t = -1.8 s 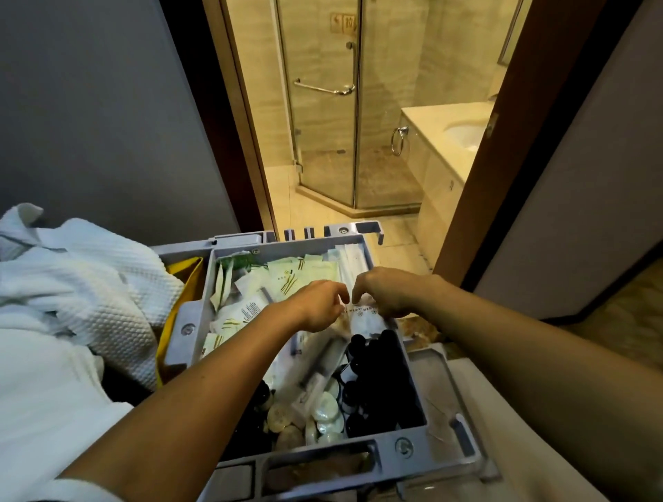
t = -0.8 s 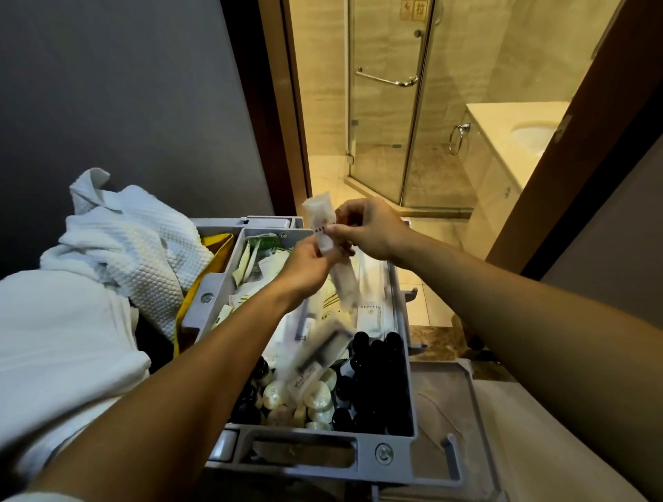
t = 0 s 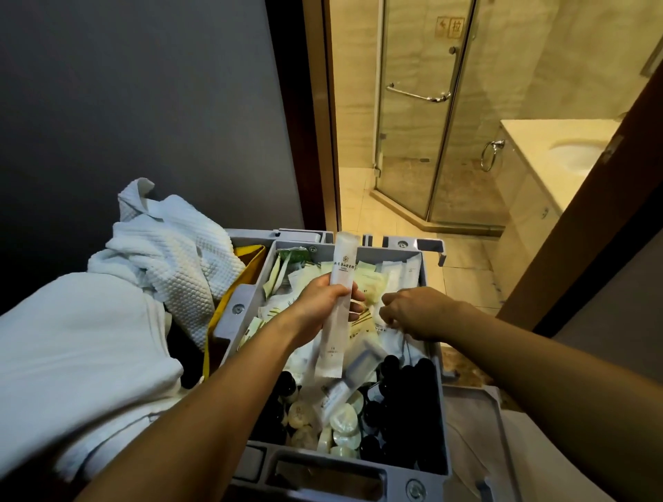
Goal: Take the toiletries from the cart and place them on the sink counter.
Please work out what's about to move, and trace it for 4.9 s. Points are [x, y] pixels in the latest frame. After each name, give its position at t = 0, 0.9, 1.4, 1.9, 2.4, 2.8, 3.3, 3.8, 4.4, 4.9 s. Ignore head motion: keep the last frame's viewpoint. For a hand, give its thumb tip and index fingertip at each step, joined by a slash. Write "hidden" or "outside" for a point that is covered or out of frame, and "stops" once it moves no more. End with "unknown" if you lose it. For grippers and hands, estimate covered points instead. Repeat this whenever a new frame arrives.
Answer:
long white toothbrush packet: [338, 305] [332, 286] [332, 270] [396, 279] [553, 262] [618, 260] [576, 229] [569, 208] [583, 152] [546, 141]
long white toothbrush packet: [394, 305] [345, 291] [346, 298] [434, 284] [585, 277] [650, 266] [607, 237] [593, 215] [591, 152] [557, 143]
left hand: [347, 289]/[356, 290] [350, 268]/[359, 262] [344, 249]/[359, 265] [406, 247]/[423, 243] [555, 231]/[573, 233] [636, 226]/[631, 226] [587, 199]/[596, 203] [583, 178]/[585, 185] [588, 122]/[587, 137] [548, 117]/[546, 120]
right hand: [394, 321]/[387, 318] [337, 249]/[337, 255] [358, 252]/[351, 256] [419, 265]/[421, 262] [582, 244]/[575, 247] [643, 233]/[637, 234] [604, 207]/[600, 207] [594, 186]/[594, 182] [596, 121]/[593, 118] [560, 116]/[554, 110]

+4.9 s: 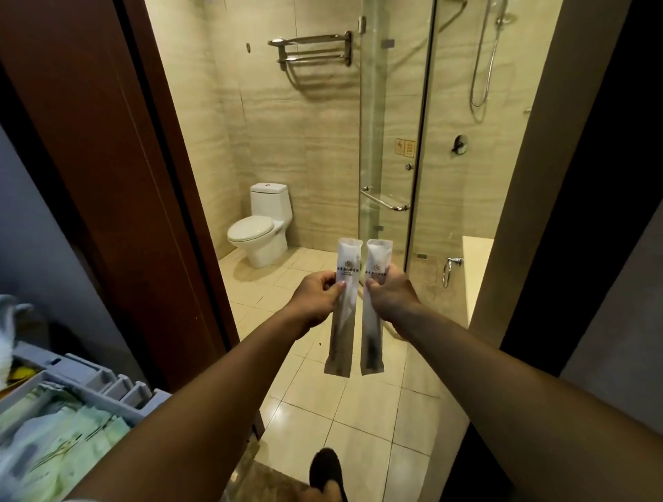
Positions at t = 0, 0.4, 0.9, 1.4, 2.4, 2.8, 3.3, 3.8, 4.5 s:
long white toothbrush packet: [344, 307] [347, 252] [349, 210] [356, 201] [457, 200] [500, 208] [558, 232] [583, 268] [613, 331]
long white toothbrush packet: [374, 307] [365, 265] [363, 214] [372, 202] [466, 207] [511, 218] [569, 246] [583, 280] [604, 362]
left hand: [344, 280]/[351, 281] [350, 233]/[354, 236] [350, 194]/[352, 198] [358, 187]/[362, 191] [460, 189]/[462, 191] [508, 198]/[506, 201] [571, 231]/[572, 235] [593, 276]/[598, 283] [637, 336]/[634, 346]
right hand: [366, 278]/[368, 268] [362, 246]/[363, 241] [360, 198]/[362, 198] [368, 189]/[369, 187] [465, 191]/[465, 190] [517, 203]/[515, 202] [579, 231]/[580, 233] [605, 274]/[608, 271] [608, 370]/[608, 369]

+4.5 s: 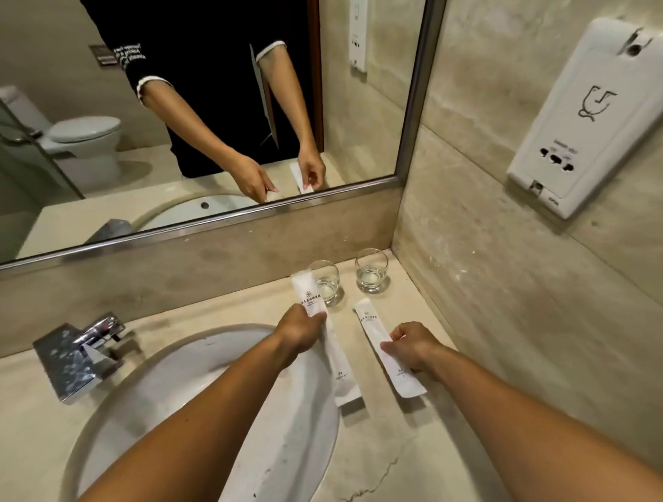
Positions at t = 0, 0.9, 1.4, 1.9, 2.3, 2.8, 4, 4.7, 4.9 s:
long white toothbrush packet: [326, 337] [362, 321] [362, 295] [362, 299] [364, 298] [357, 311] hidden hidden hidden
long white toothbrush packet: [387, 348] [404, 324] [412, 313] [398, 290] [401, 290] [421, 337] hidden hidden hidden
left hand: [320, 314]/[320, 319] [355, 300]/[360, 308] [391, 318]/[389, 310] [381, 340]/[383, 318] [386, 341]/[380, 314] [404, 366]/[395, 327] unknown
right hand: [383, 345]/[392, 344] [362, 308]/[359, 326] [419, 313]/[422, 322] [410, 323]/[398, 297] [401, 318]/[398, 299] [456, 376]/[454, 332] unknown

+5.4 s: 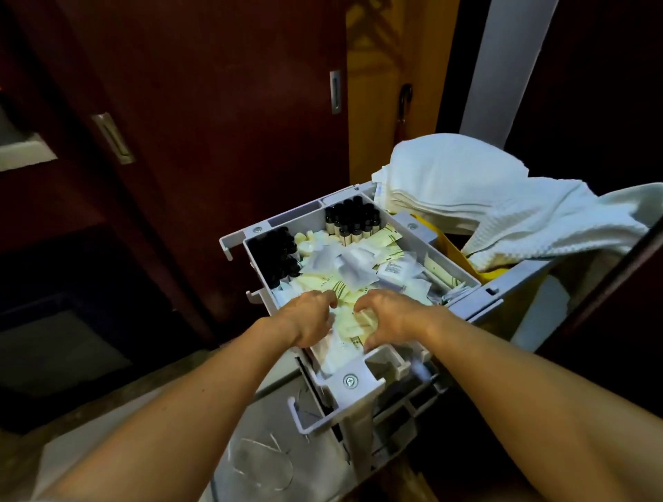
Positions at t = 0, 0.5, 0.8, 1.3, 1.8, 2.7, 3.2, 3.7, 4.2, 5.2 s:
pale yellow striped sachet: [350, 316] [353, 271] [329, 260] [292, 262] [303, 251] [318, 270] [303, 314] [235, 471] outside hidden
pale yellow striped sachet: hidden hidden hidden [325, 285] [338, 262] [363, 289] [353, 331] [307, 462] outside hidden
left hand: [334, 316]/[333, 303] [339, 263]/[340, 283] [325, 261]/[327, 255] [286, 259]/[287, 252] [303, 255]/[304, 252] [324, 289]/[324, 276] [319, 337]/[323, 321] [275, 498]/[266, 471] outside unknown
right hand: [362, 348]/[353, 309] [354, 273]/[351, 278] [342, 282]/[341, 282] [327, 301]/[328, 280] [341, 261]/[331, 257] [362, 283]/[365, 270] [346, 303]/[349, 293] [302, 429]/[300, 425] outside unknown

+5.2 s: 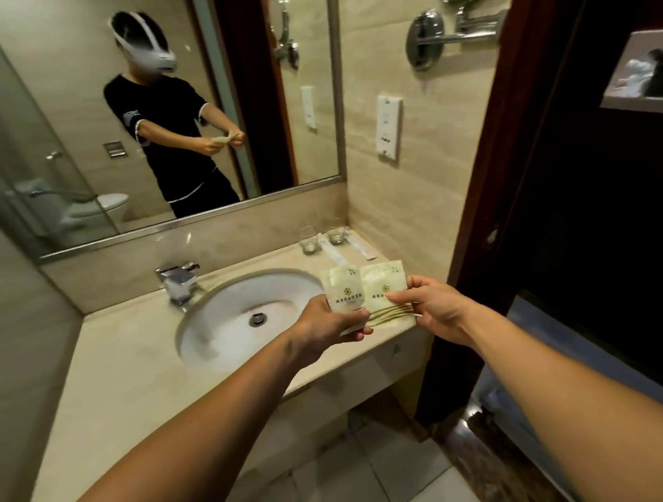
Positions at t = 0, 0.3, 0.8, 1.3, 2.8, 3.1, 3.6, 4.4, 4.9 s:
pale yellow striped sachet: [345, 293] [303, 289] [245, 273] [164, 300] [114, 327] [110, 327] [104, 323] [93, 320] [93, 322]
pale yellow striped sachet: [386, 292] [338, 285] [272, 269] [184, 294] [113, 321] [109, 323] [104, 319] [93, 316] [93, 319]
left hand: [370, 315]/[367, 307] [327, 307]/[323, 299] [276, 282]/[271, 281] [177, 289]/[183, 294] [112, 330]/[95, 321] [110, 335]/[97, 322] [95, 337]/[96, 322] [91, 343]/[86, 315] [89, 322]/[87, 310]
right hand: [384, 301]/[390, 293] [336, 288]/[351, 283] [271, 274]/[281, 270] [185, 295]/[184, 294] [123, 318]/[126, 315] [115, 322]/[122, 316] [114, 326]/[109, 321] [110, 314]/[111, 312] [130, 301]/[128, 295]

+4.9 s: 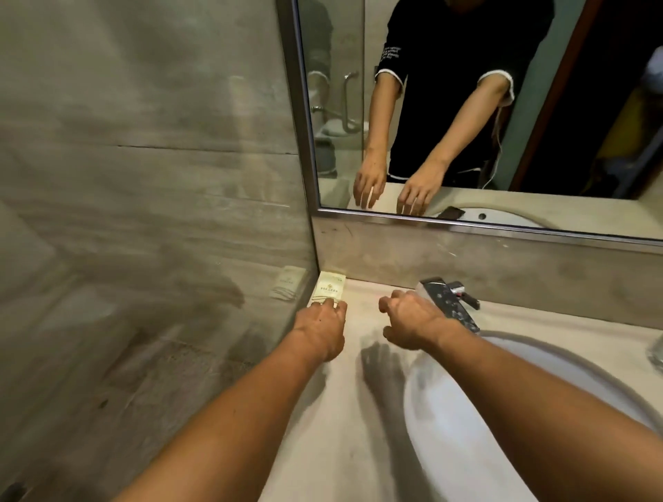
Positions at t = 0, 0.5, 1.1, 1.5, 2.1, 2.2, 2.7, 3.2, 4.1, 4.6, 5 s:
left hand: [337, 328]/[337, 305] [376, 402]/[368, 366] outside unknown
right hand: [385, 324]/[382, 306] [454, 417]/[444, 378] outside unknown

